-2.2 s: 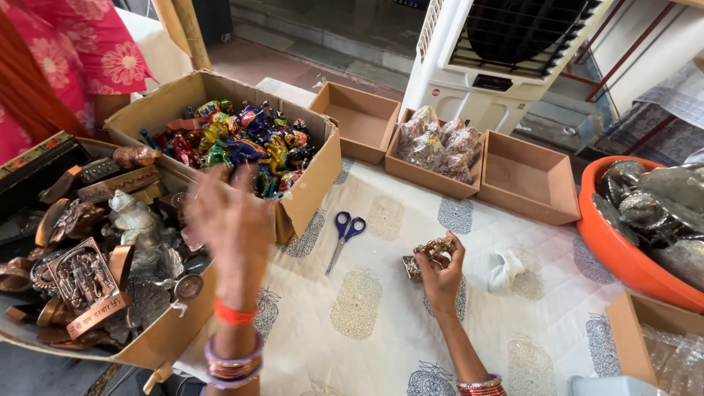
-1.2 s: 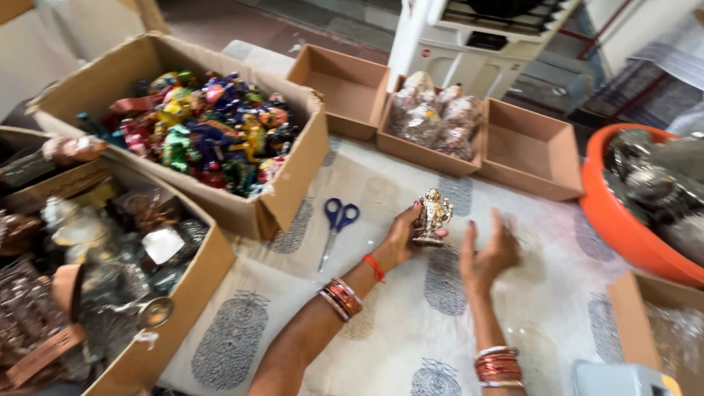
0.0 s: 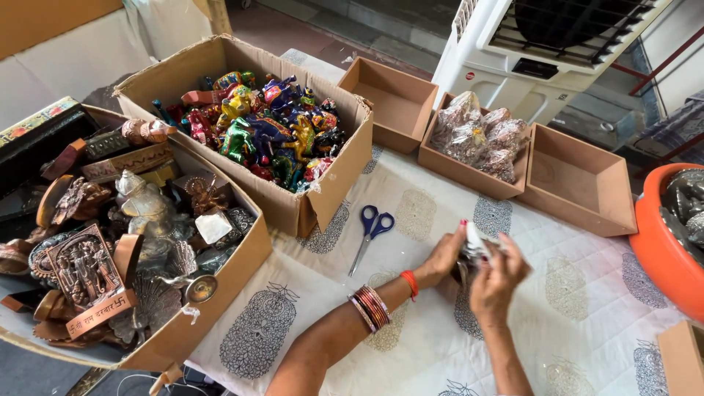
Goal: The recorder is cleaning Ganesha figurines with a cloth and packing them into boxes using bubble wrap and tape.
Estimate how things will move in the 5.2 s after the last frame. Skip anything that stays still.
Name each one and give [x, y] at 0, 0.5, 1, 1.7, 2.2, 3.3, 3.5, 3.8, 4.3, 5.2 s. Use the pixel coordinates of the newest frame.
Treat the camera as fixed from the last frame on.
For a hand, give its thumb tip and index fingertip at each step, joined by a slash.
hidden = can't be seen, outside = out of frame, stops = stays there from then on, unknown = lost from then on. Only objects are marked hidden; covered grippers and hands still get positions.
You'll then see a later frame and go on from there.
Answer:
small gold metal figurine: [469, 255] [460, 231] [463, 229] [473, 229] [472, 226] [470, 229] [468, 228] [470, 233] [472, 232] [468, 227]
small white cloth: [476, 242] [451, 243] [462, 253] [455, 241] [466, 243] [459, 249] [467, 248] [464, 243] [449, 244] [474, 255]
left hand: [460, 223]/[478, 249] [433, 203]/[455, 220] [437, 209]/[457, 223] [444, 210]/[460, 222] [444, 211]/[458, 223] [448, 213]/[461, 224] [448, 212]/[460, 222] [448, 214]/[464, 226] [445, 215]/[459, 227] [444, 211]/[455, 223]
right hand: [485, 256]/[487, 244] [467, 267]/[458, 243] [474, 265]/[469, 246] [464, 267]/[454, 249] [471, 268]/[465, 246] [456, 266]/[450, 250] [475, 268]/[468, 248] [451, 267]/[441, 251] [446, 264]/[438, 248] [479, 271]/[472, 246]

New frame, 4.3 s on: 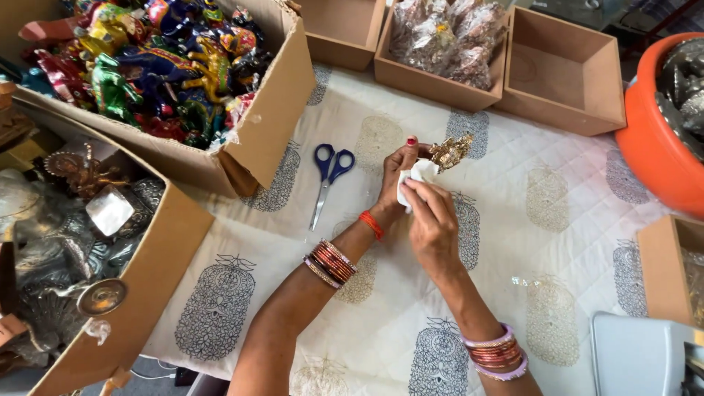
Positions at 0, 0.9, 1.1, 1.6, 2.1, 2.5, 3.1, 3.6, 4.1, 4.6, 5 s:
small gold metal figurine: [443, 156] [438, 152] [437, 146] [439, 151] [438, 149] [439, 151] [449, 177] [426, 167] [427, 140] [434, 158] [449, 160]
small white cloth: [415, 179] [442, 188] [426, 183] [426, 177] [439, 179] [437, 181] [430, 191] [413, 198] [418, 181] [418, 195] [440, 196]
left hand: [411, 142]/[428, 153] [408, 137]/[423, 150] [406, 134]/[416, 153] [413, 142]/[424, 154] [409, 137]/[422, 148] [410, 135]/[416, 157] [426, 141]/[435, 150] [446, 180]/[431, 166] [424, 142]/[433, 138] [432, 153]/[437, 158] [441, 166]/[444, 164]
right hand: [416, 200]/[404, 184] [453, 202]/[444, 176] [430, 200]/[421, 188] [437, 197]/[430, 182] [450, 193]/[445, 174] [445, 191]/[442, 175] [442, 196]/[434, 180] [420, 209]/[407, 197] [420, 205]/[407, 195] [428, 206]/[422, 198] [452, 206]/[446, 193]

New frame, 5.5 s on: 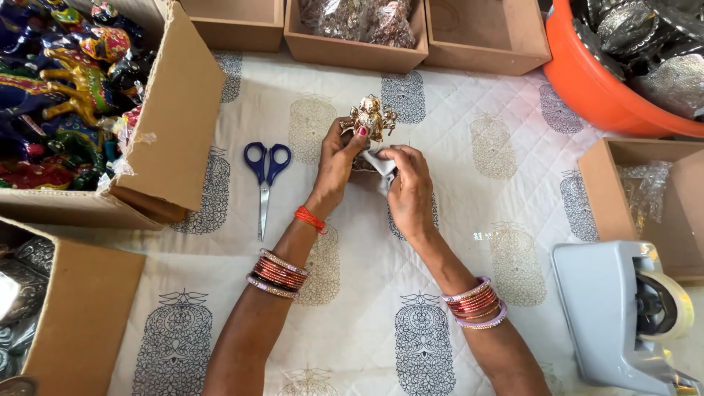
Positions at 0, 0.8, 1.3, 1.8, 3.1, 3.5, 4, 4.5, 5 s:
small gold metal figurine: [370, 126] [365, 123] [366, 127] [361, 127] [354, 128] [355, 129] [353, 130] stops
small white cloth: [381, 166] [366, 163] [378, 159] [382, 159] [361, 171] [361, 170] [373, 161] [368, 161] [374, 154]
left hand: [363, 133]/[362, 128] [356, 132]/[335, 118] [353, 129]/[352, 116] [353, 127]/[351, 123] [359, 127]/[361, 100] [355, 121]/[366, 103] [317, 114]/[367, 110] [350, 122]/[362, 111] [345, 127]/[363, 107]
right hand: [402, 176]/[383, 152] [380, 175]/[367, 167] [393, 167]/[379, 157] [392, 164]/[383, 152] [377, 178]/[367, 175] [379, 180]/[365, 176] [391, 176]/[380, 162] [381, 172]/[372, 160] [371, 176]/[366, 169]

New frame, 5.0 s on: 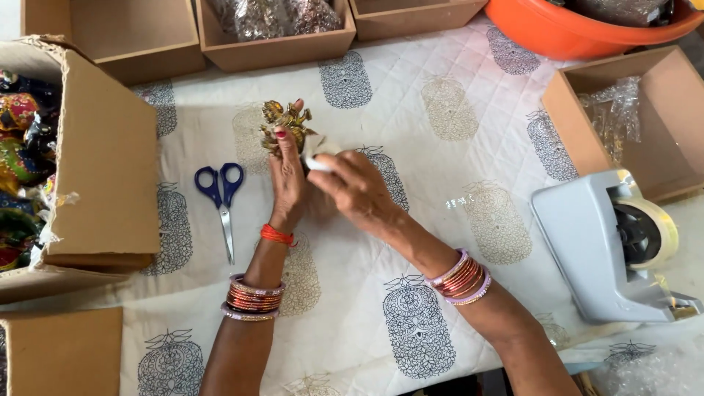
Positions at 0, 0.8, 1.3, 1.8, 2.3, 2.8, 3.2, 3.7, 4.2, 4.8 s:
small gold metal figurine: [288, 132] [291, 135] [306, 141] [297, 137] [301, 134] [306, 131] [307, 133] [298, 130] [289, 127] [288, 129]
small white cloth: [320, 153] [317, 163] [357, 144] [331, 160] [334, 152] [326, 158] [330, 158] [327, 152] [325, 145] [325, 153]
left hand: [280, 134]/[299, 107] [290, 133]/[298, 103] [290, 135]/[323, 104] [290, 133]/[311, 99] [300, 133]/[310, 97] [308, 131]/[311, 102] [311, 131]/[315, 100] [305, 128]/[301, 99] [302, 124]/[289, 97] [302, 128]/[286, 101]
right hand: [324, 176]/[315, 171] [326, 181]/[313, 178] [367, 145]/[360, 130] [338, 161]/[329, 155] [343, 153]/[335, 148] [343, 160]/[331, 154] [346, 157]/[334, 153] [334, 169]/[323, 164] [337, 167]/[324, 161] [341, 156]/[329, 151]

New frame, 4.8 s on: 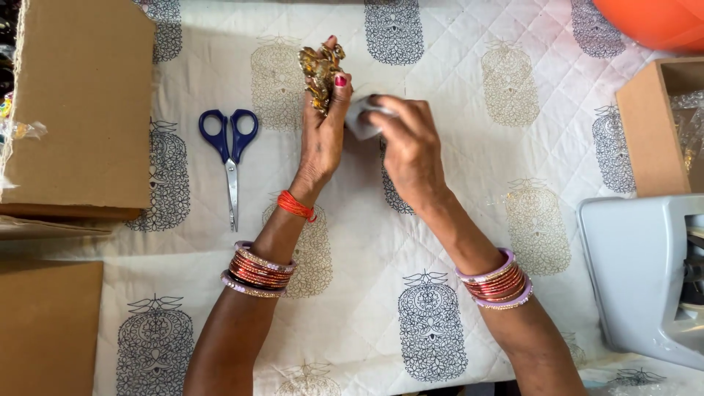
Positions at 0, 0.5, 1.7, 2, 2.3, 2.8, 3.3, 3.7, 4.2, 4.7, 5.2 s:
small gold metal figurine: [324, 79] [341, 87] [361, 83] [368, 119] [371, 119] [378, 119] [375, 112] [373, 105] [362, 109] [358, 114] [375, 90]
small white cloth: [363, 117] [378, 114] [362, 98] [379, 85] [385, 78] [389, 79] [390, 78] [404, 74] [385, 85] [368, 93] [364, 97]
left hand: [343, 81]/[326, 42] [353, 84]/[353, 78] [332, 76]/[358, 80] [339, 82]/[361, 117] [333, 82]/[368, 98] [347, 90]/[371, 114] [334, 84]/[369, 104] [326, 81]/[354, 116] [325, 79]/[359, 112] [325, 77]/[358, 115] [334, 78]/[339, 124]
right hand: [382, 124]/[368, 115] [401, 124]/[380, 110] [365, 138]/[355, 124] [390, 106]/[382, 85] [398, 105]/[389, 88] [410, 102]/[393, 79] [413, 99]/[396, 77] [415, 96]/[405, 69] [403, 106]/[392, 80] [390, 116]/[378, 95] [380, 128]/[365, 109]

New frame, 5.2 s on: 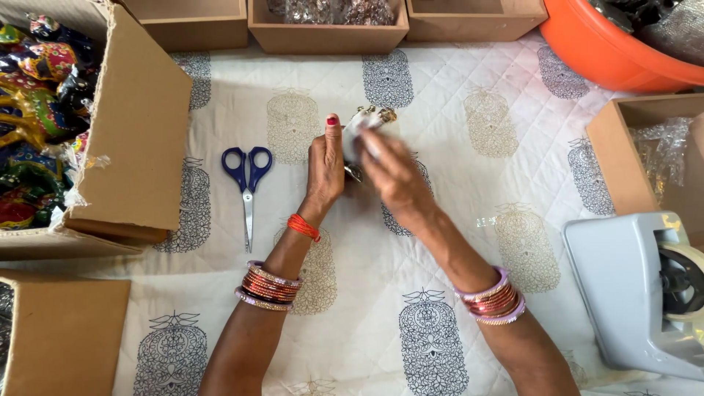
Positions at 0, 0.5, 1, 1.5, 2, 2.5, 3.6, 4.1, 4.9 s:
small white cloth: [356, 135] [353, 143] [355, 138] [364, 138] [369, 133] [387, 123] [359, 134] [359, 141] [392, 121]
left hand: [331, 120]/[336, 160] [326, 122]/[344, 135] [326, 123]/[346, 128] [330, 120]/[351, 152] [325, 121]/[346, 152] [328, 120]/[345, 152] [331, 125]/[339, 163] [328, 120]/[349, 133] [347, 121]/[357, 146]
right hand: [371, 161]/[358, 145] [376, 163]/[361, 148] [373, 161]/[361, 146] [380, 158]/[366, 141] [388, 149]/[377, 136] [399, 143]/[386, 121] [376, 158]/[361, 140] [377, 161]/[365, 145] [407, 140]/[392, 114]

